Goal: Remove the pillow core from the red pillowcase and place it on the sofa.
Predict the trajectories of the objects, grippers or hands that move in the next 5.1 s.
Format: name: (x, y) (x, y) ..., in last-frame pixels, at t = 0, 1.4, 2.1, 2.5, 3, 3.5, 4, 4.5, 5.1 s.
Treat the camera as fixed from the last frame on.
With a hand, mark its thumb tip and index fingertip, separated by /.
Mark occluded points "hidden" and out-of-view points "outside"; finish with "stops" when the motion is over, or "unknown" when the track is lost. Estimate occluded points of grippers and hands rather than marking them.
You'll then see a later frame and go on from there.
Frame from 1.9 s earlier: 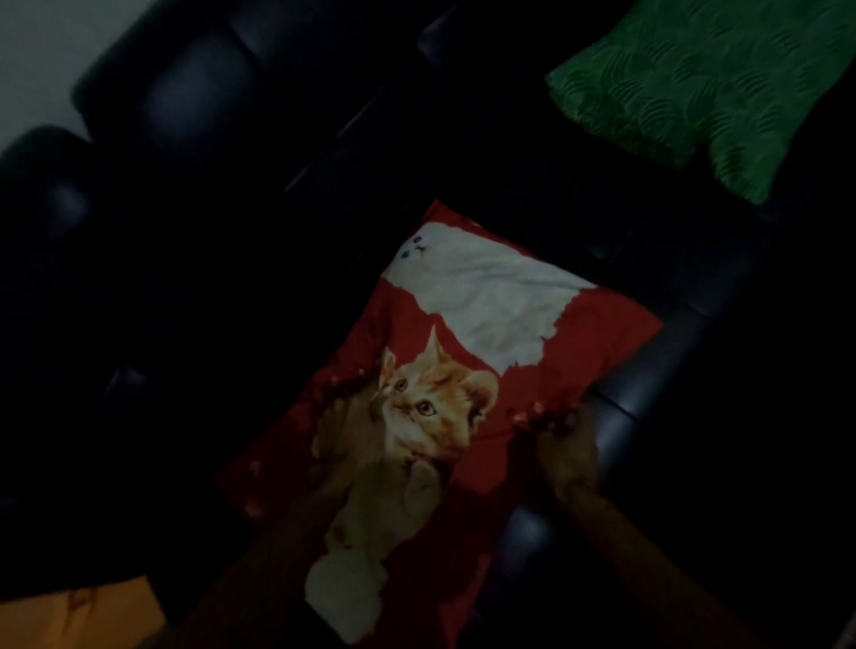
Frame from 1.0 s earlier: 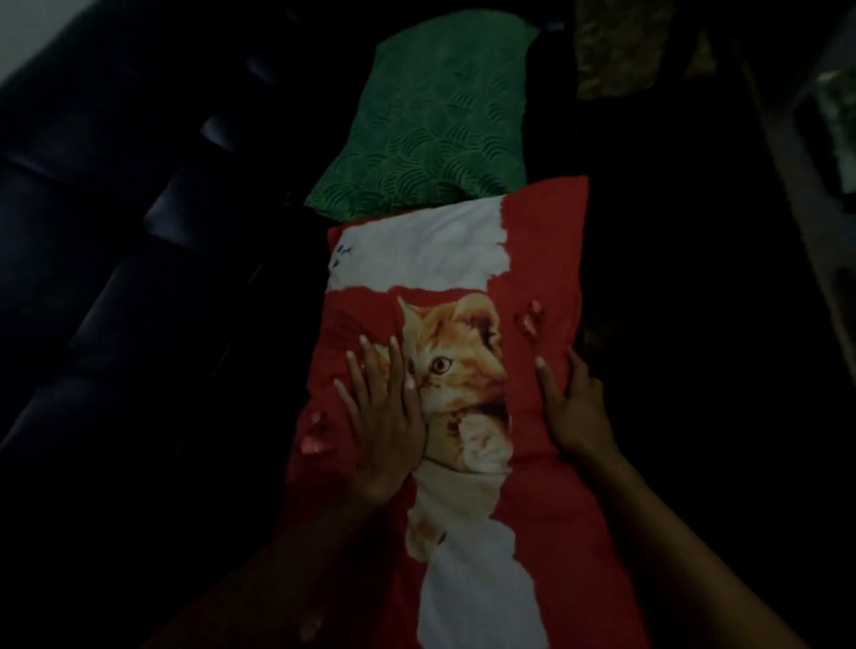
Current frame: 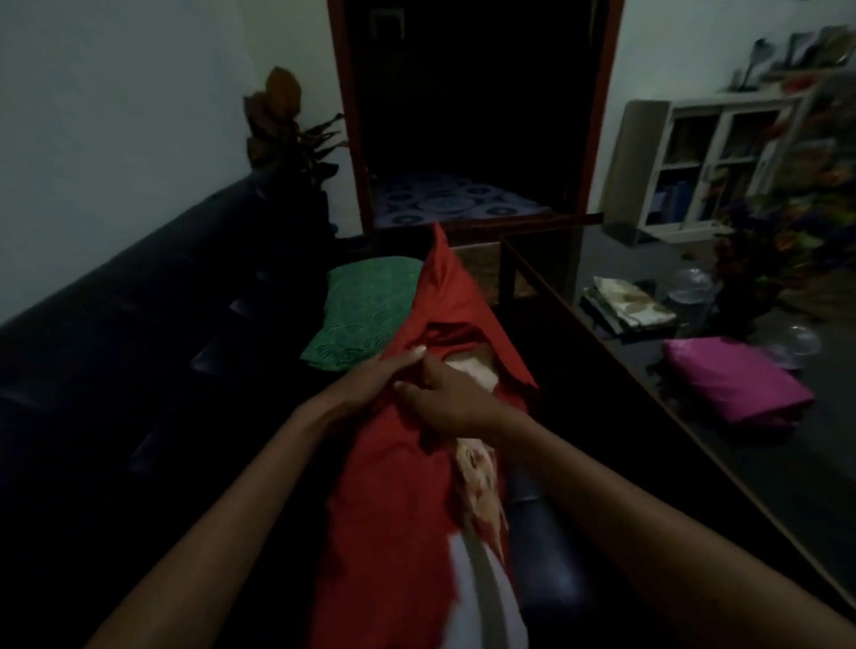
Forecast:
red cat-print pillowcase: (421, 462) (512, 488) (509, 486) (477, 495) (481, 506) (476, 513) (498, 490) (493, 476) (509, 518)
olive-tan pillow core: hidden (522, 490) (496, 500) (480, 506) (461, 496) (443, 486) (416, 487) (411, 499) (432, 504)
left hand: (423, 349)/(434, 359) (467, 512)/(453, 539) (387, 445)/(385, 448) (469, 535)/(446, 557) (415, 429)/(407, 437) (381, 512)/(376, 527) (410, 527)/(405, 503) (425, 562)/(410, 530) (411, 579)/(392, 541)
right hand: (393, 382)/(399, 360) (511, 441)/(510, 428) (464, 520)/(450, 437) (532, 487)/(500, 430) (478, 497)/(497, 450) (486, 465)/(477, 432) (425, 490)/(420, 455) (434, 523)/(421, 513) (463, 492)/(462, 485)

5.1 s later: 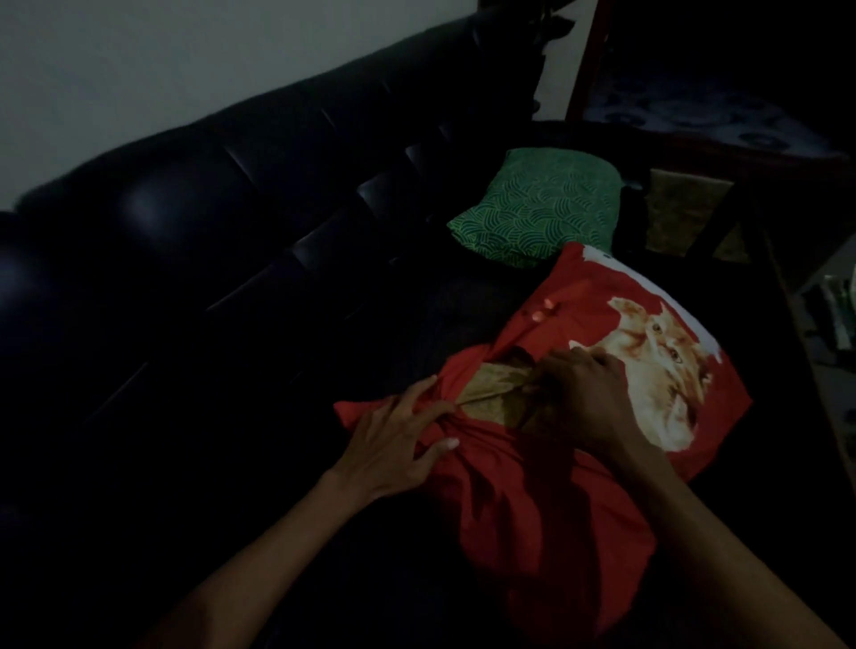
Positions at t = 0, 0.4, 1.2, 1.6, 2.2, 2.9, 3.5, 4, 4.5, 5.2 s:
red cat-print pillowcase: (568, 448) (577, 445) (563, 461) (562, 460) (559, 456) (564, 476) (561, 465) (564, 465) (557, 470) (576, 481)
olive-tan pillow core: (502, 397) (577, 425) (575, 426) (495, 386) (492, 377) (530, 407) (570, 410) (539, 401) (545, 408) (517, 415)
left hand: (456, 441)/(454, 406) (431, 435)/(451, 397) (418, 439)/(420, 399) (371, 426)/(395, 417) (421, 422)/(424, 393) (387, 451)/(415, 428) (425, 419)/(430, 412) (428, 416)/(433, 414) (431, 441)/(436, 438) (459, 404)/(434, 360)
right hand: (536, 403)/(538, 397) (470, 405)/(457, 395) (477, 410)/(470, 398) (509, 408)/(507, 388) (495, 398)/(493, 390) (563, 395)/(553, 374) (464, 390)/(464, 375) (519, 379)/(516, 377) (516, 364)/(511, 368) (509, 367)/(505, 362)

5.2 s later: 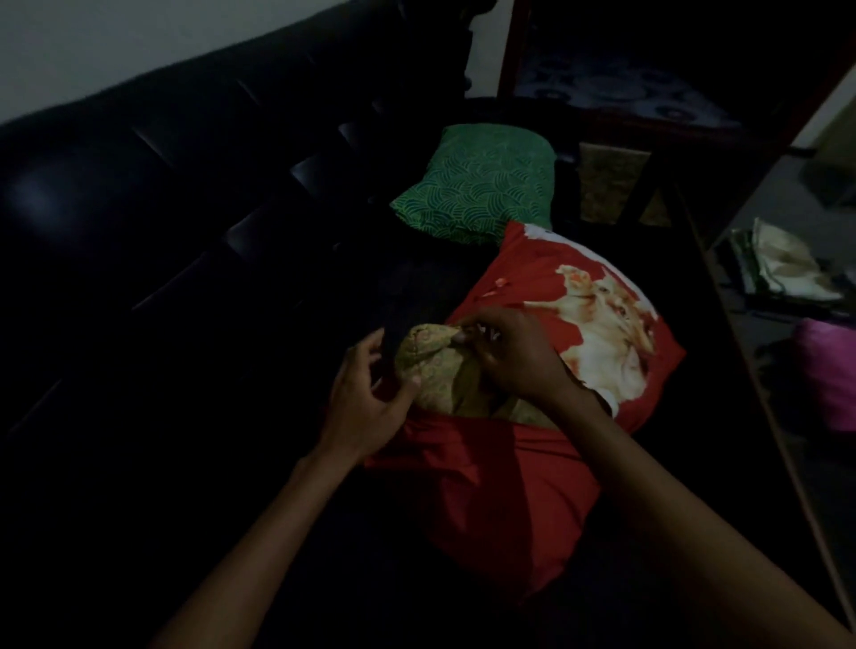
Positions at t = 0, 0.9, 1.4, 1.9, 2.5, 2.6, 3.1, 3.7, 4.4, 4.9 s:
red cat-print pillowcase: (535, 435) (531, 438) (538, 429) (542, 350) (578, 377) (580, 379) (557, 360) (539, 468) (536, 452) (548, 462)
olive-tan pillow core: (475, 381) (525, 382) (550, 375) (544, 209) (567, 245) (566, 247) (520, 223) (479, 343) (419, 429) (430, 410)
left hand: (417, 377)/(389, 338) (456, 401)/(469, 343) (493, 366)/(477, 358) (509, 140)/(488, 142) (578, 279)/(574, 244) (571, 260)/(567, 244) (514, 205)/(528, 211) (425, 281)/(429, 286) (410, 439)/(408, 434) (413, 361)/(423, 354)
right hand: (463, 336)/(458, 332) (520, 450)/(515, 443) (512, 480)/(508, 475) (577, 371)/(615, 303) (693, 302)/(681, 265) (696, 297)/(677, 260) (743, 380)/(712, 345) (539, 482)/(541, 427) (460, 543)/(445, 536) (471, 544)/(463, 535)

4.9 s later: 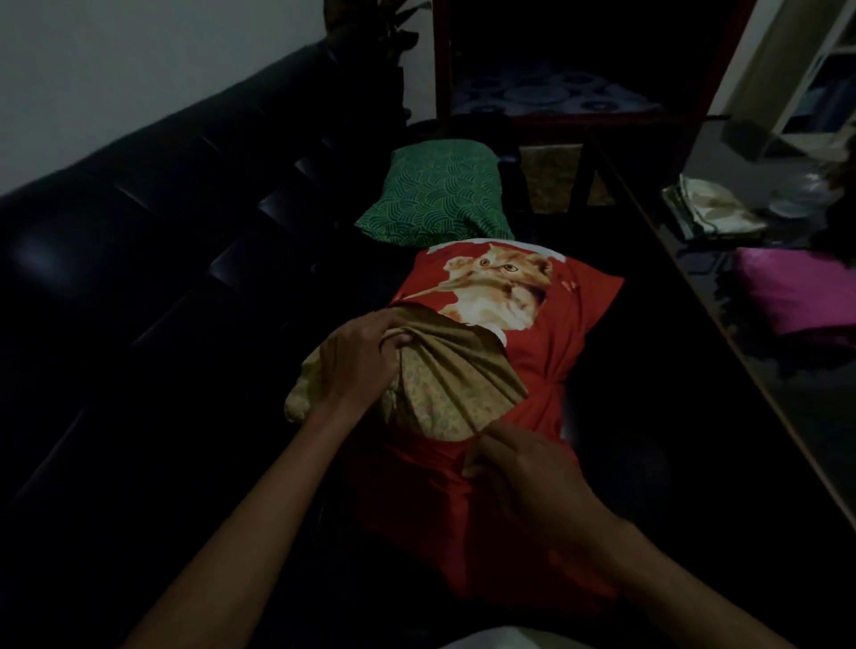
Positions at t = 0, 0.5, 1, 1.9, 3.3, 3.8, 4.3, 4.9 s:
red cat-print pillowcase: (528, 388) (522, 402) (508, 394) (509, 352) (509, 317) (519, 321) (505, 330) (520, 340)
olive-tan pillow core: (421, 375) (410, 404) (410, 368) (397, 430) (432, 452) (422, 456) (392, 447) (381, 438)
left hand: (398, 335)/(406, 326) (444, 463)/(450, 445) (390, 343)/(403, 340) (446, 456)/(452, 445) (393, 431)/(410, 411) (420, 362)/(390, 329) (476, 438)/(472, 406) (465, 435)/(456, 391)
right hand: (477, 473)/(469, 469) (480, 512)/(475, 507) (486, 476)/(470, 475) (493, 382)/(509, 356) (416, 302)/(424, 305) (440, 300)/(445, 310) (509, 378)/(518, 381) (532, 380)/(544, 374)

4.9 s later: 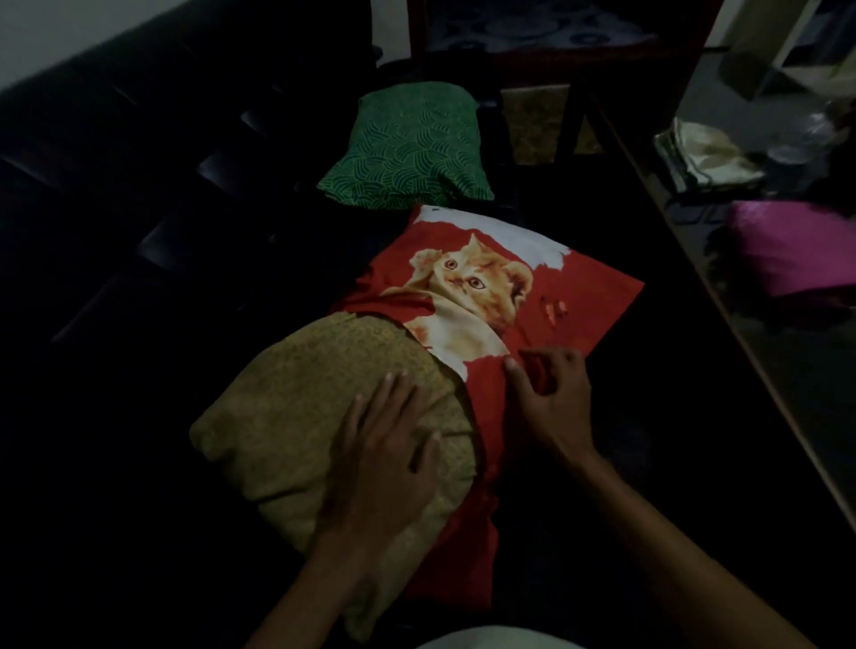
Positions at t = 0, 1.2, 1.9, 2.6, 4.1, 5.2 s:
red cat-print pillowcase: (495, 321) (460, 321) (476, 309) (530, 340) (578, 378) (527, 316)
olive-tan pillow core: (341, 442) (295, 423) (233, 378) (291, 422) (371, 467) (304, 386)
left hand: (434, 433)/(424, 384) (391, 392)/(351, 339) (309, 318)/(308, 306) (426, 392)/(410, 337) (348, 313)/(346, 326) (296, 347)/(317, 327)
right hand: (508, 365)/(522, 357) (474, 336)/(464, 309) (467, 265)/(432, 242) (517, 327)/(510, 309) (465, 342)/(460, 335) (534, 212)/(522, 216)

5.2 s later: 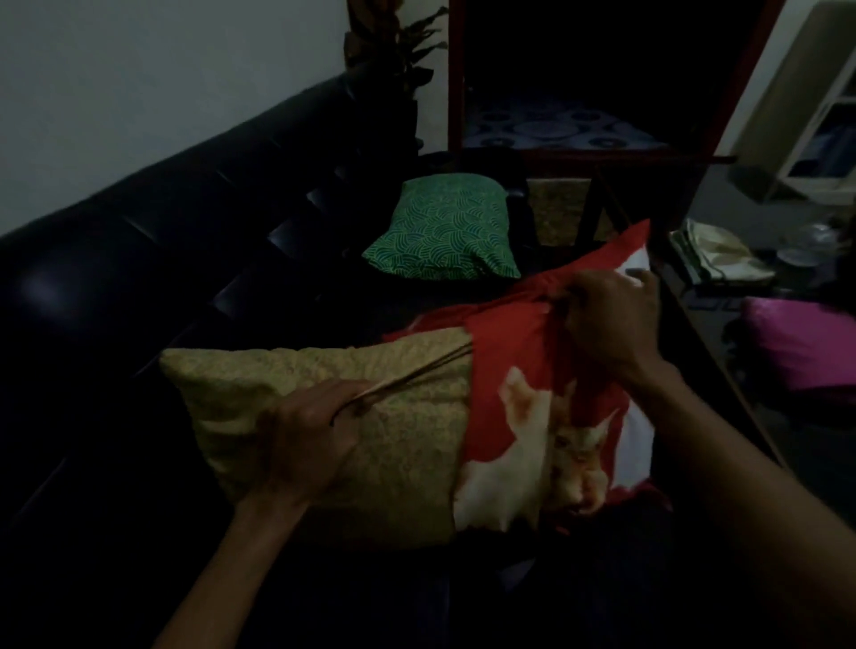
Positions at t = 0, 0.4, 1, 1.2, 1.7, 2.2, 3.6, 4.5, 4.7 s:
red cat-print pillowcase: (555, 388) (566, 388) (563, 385) (553, 385) (538, 396) (563, 394) (668, 503) (631, 498) (649, 501)
olive-tan pillow core: (354, 435) (362, 437) (352, 427) (358, 416) (360, 407) (341, 405) (416, 528) (423, 552) (417, 549)
left hand: (352, 398)/(371, 382) (416, 373)/(401, 380) (433, 361)/(451, 335) (433, 387)/(440, 362) (440, 489)/(418, 420) (400, 358)/(420, 333) (601, 542)/(566, 482) (534, 507)/(540, 504) (510, 418)/(512, 399)
right hand: (564, 299)/(553, 300) (531, 316)/(533, 305) (572, 308)/(570, 304) (560, 391)/(575, 375) (476, 496)/(507, 417) (540, 360)/(532, 318) (678, 528)/(644, 478) (677, 434)/(687, 426) (647, 399)/(652, 389)

